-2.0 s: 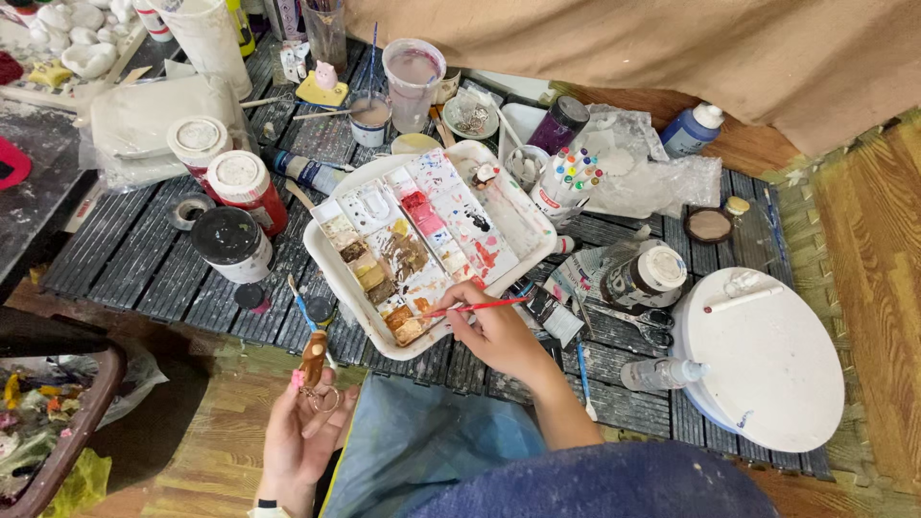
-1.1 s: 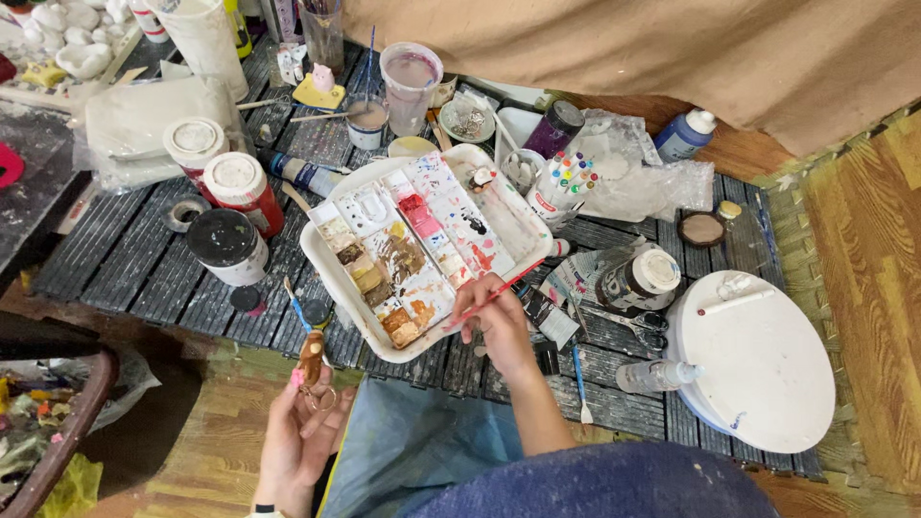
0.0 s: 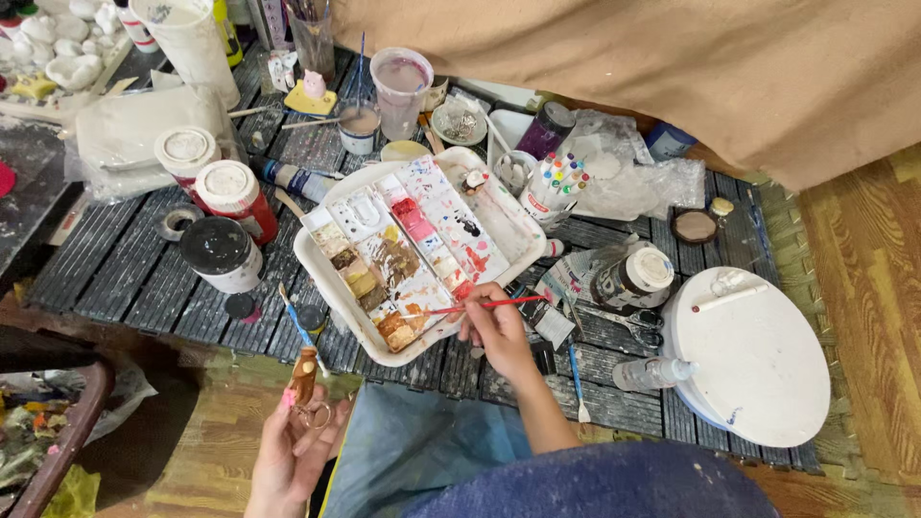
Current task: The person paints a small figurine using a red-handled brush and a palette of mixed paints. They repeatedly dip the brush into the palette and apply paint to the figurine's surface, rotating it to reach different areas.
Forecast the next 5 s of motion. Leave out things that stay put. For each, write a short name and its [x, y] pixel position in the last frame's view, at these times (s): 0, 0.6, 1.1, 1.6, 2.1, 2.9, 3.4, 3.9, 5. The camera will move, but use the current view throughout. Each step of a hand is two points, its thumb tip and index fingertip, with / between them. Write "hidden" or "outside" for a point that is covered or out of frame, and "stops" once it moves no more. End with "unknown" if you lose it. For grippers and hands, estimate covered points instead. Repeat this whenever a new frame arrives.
brown figurine keychain: [302, 376] [298, 388] [300, 385] [302, 384] [305, 382] [375, 377] [433, 378] stops
red-handled paintbrush: [488, 305] [476, 313] [477, 317] [482, 302] [465, 306] [535, 358] [528, 416] stops
left hand: [285, 392]/[321, 393] [284, 409]/[311, 393] [287, 406]/[314, 387] [288, 404]/[316, 391] [289, 404]/[313, 384] [352, 387]/[381, 376] [407, 379]/[437, 400] stops
right hand: [471, 303]/[468, 300] [454, 320]/[459, 310] [469, 329]/[466, 328] [483, 300]/[479, 299] [453, 311]/[453, 308] [535, 349]/[520, 343] [494, 393]/[499, 394] [481, 392]/[492, 386] [478, 392]/[486, 385]

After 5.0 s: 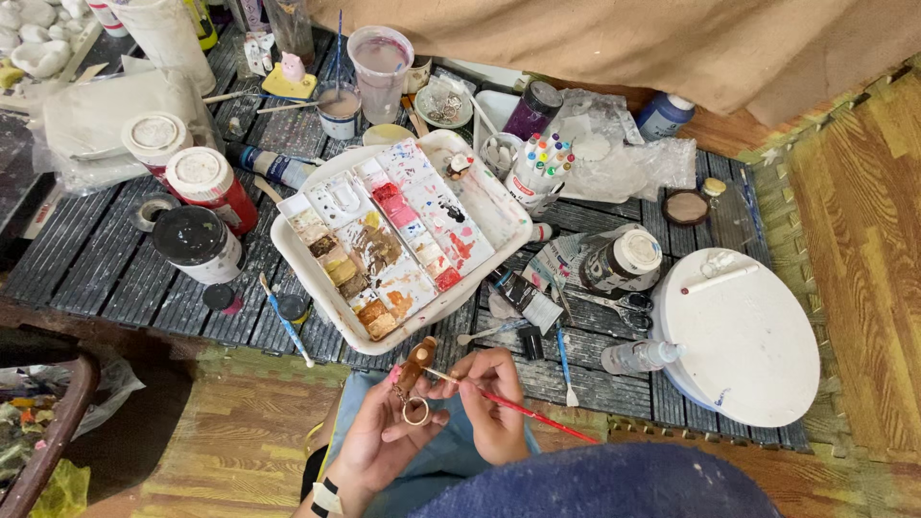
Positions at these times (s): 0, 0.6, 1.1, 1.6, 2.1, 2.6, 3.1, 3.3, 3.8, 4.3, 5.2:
red-handled paintbrush: [512, 406] [509, 410] [510, 402] [516, 395] [516, 397] [516, 398] [517, 399] [507, 408] [503, 411] [498, 415] [498, 420]
right hand: [463, 381]/[471, 375] [462, 389]/[471, 382] [464, 384]/[468, 376] [482, 372]/[479, 370] [478, 372]/[478, 370] [478, 373]/[476, 371] [484, 371]/[484, 371] [471, 383]/[479, 374] [467, 390]/[474, 381] [463, 399]/[470, 386] [460, 404]/[467, 395]

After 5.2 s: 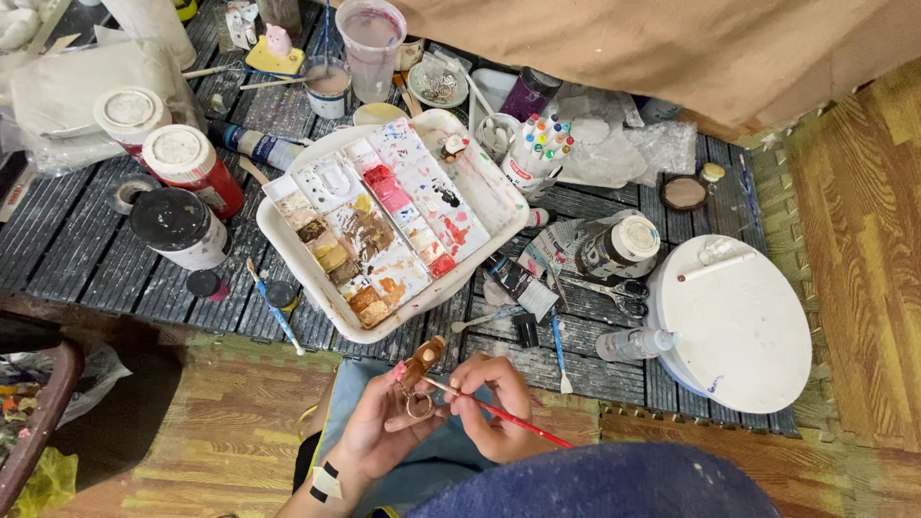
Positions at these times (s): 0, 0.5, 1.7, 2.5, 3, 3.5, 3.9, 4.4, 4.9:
brown figurine keychain: [420, 363] [422, 363] [412, 358] [387, 364] [328, 351] [255, 365] [263, 370] [275, 368] [326, 365]
red-handled paintbrush: [499, 413] [497, 413] [552, 382] [524, 367] [505, 351] [419, 275] [411, 278] [418, 286] [451, 371]
left hand: [395, 367]/[423, 389] [395, 367]/[427, 388] [393, 356]/[423, 362] [381, 387]/[376, 347] [299, 364]/[349, 340] [227, 385]/[276, 357] [238, 391]/[286, 360] [247, 381]/[297, 356] [295, 386]/[342, 354]
right hand: [461, 397]/[468, 388] [460, 400]/[468, 391] [520, 356]/[519, 350] [486, 344]/[490, 338] [462, 330]/[464, 322] [369, 291]/[384, 287] [369, 292]/[383, 290] [372, 302]/[378, 293] [405, 373]/[407, 365]

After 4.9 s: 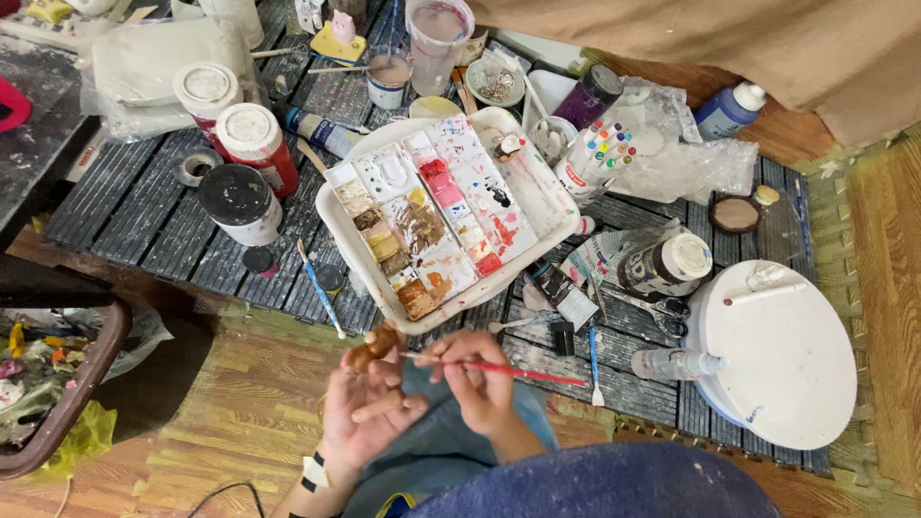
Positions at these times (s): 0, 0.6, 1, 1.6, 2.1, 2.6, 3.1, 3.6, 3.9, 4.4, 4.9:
brown figurine keychain: [371, 348] [406, 351] [409, 350] [408, 351] [411, 352] [414, 350] [417, 352] [424, 354] [425, 353] [410, 350] [326, 343]
red-handled paintbrush: [494, 368] [498, 404] [496, 403] [515, 396] [519, 393] [515, 394] [515, 394] [521, 376] [522, 375] [536, 353] [483, 290]
left hand: [342, 366]/[387, 339] [374, 360]/[416, 357] [379, 357]/[412, 372] [377, 360]/[422, 358] [379, 358]/[427, 354] [382, 356]/[421, 357] [391, 357]/[422, 362] [398, 359]/[425, 373] [399, 359]/[427, 376] [382, 353]/[412, 353] [297, 354]/[346, 333]
right hand: [447, 365]/[450, 358] [447, 379]/[451, 374] [449, 376]/[453, 371] [465, 371]/[468, 362] [466, 369]/[468, 360] [462, 370]/[465, 361] [462, 377]/[464, 372] [468, 370]/[466, 363] [468, 369]/[466, 363] [485, 345]/[484, 343] [433, 294]/[443, 288]

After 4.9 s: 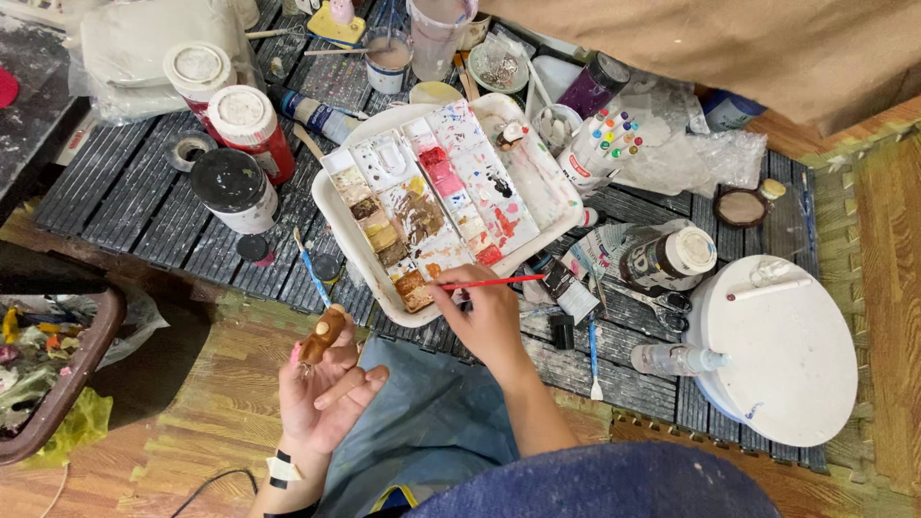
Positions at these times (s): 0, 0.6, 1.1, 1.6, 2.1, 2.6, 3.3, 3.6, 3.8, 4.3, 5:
brown figurine keychain: [322, 335] [327, 336] [333, 336] [383, 346] [401, 348] stops
red-handled paintbrush: [482, 283] [461, 263] [460, 263] [497, 354] [502, 344] [501, 339] [517, 361] [526, 356] [516, 345] [517, 335] [516, 336]
left hand: [292, 347]/[342, 325] [302, 344]/[348, 326] [307, 342]/[349, 330] [357, 350]/[392, 365] [375, 357]/[416, 345] [373, 351]/[403, 372] [376, 350]/[403, 372] [370, 347]/[406, 343] [372, 349]/[407, 360] [379, 349]/[418, 343] [372, 352]/[413, 357]
right hand: [431, 287]/[441, 280] [416, 270]/[427, 269] [419, 272]/[431, 272] [445, 361]/[445, 357] [449, 351]/[445, 346] [454, 346]/[450, 344] [461, 356]/[461, 349] [477, 350]/[471, 346] [473, 343]/[465, 340] [478, 333]/[469, 332] [473, 335]/[465, 334]

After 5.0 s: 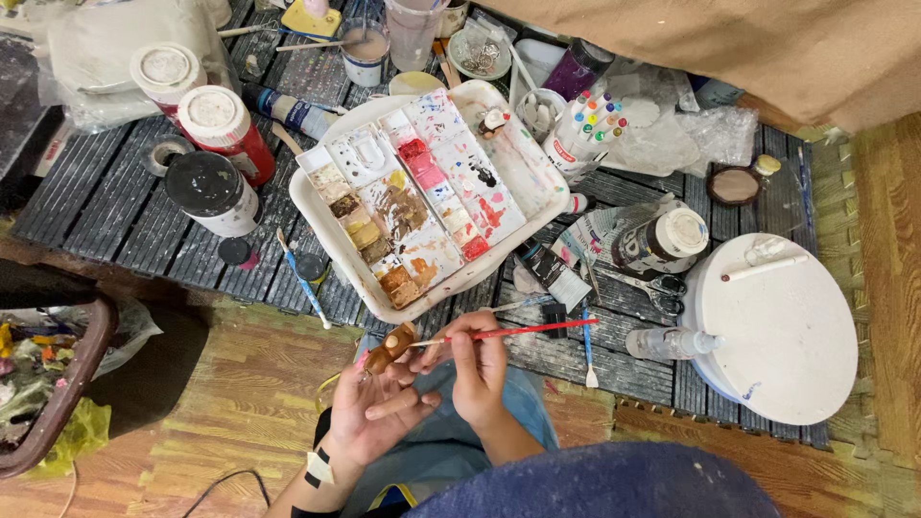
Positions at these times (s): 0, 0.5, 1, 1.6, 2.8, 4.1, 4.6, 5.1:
brown figurine keychain: [389, 348] [390, 349] [396, 352] [395, 351] [412, 357] [404, 354] [415, 353] [414, 351]
red-handled paintbrush: [504, 332] [509, 338] [550, 341] [543, 329] [545, 357] [478, 372] stops
left hand: [359, 355]/[402, 358] [358, 354]/[403, 357] [391, 374]/[388, 333] [399, 378]/[361, 340] [408, 387]/[393, 335] [398, 376]/[370, 345] [405, 376]/[381, 349] [418, 378]/[374, 318]
right hand: [460, 334]/[452, 333] [467, 338]/[459, 335] [517, 334]/[504, 334] [507, 328]/[496, 329] [514, 323]/[497, 318] [433, 365]/[435, 337] [425, 377]/[443, 336] [429, 380]/[453, 337]

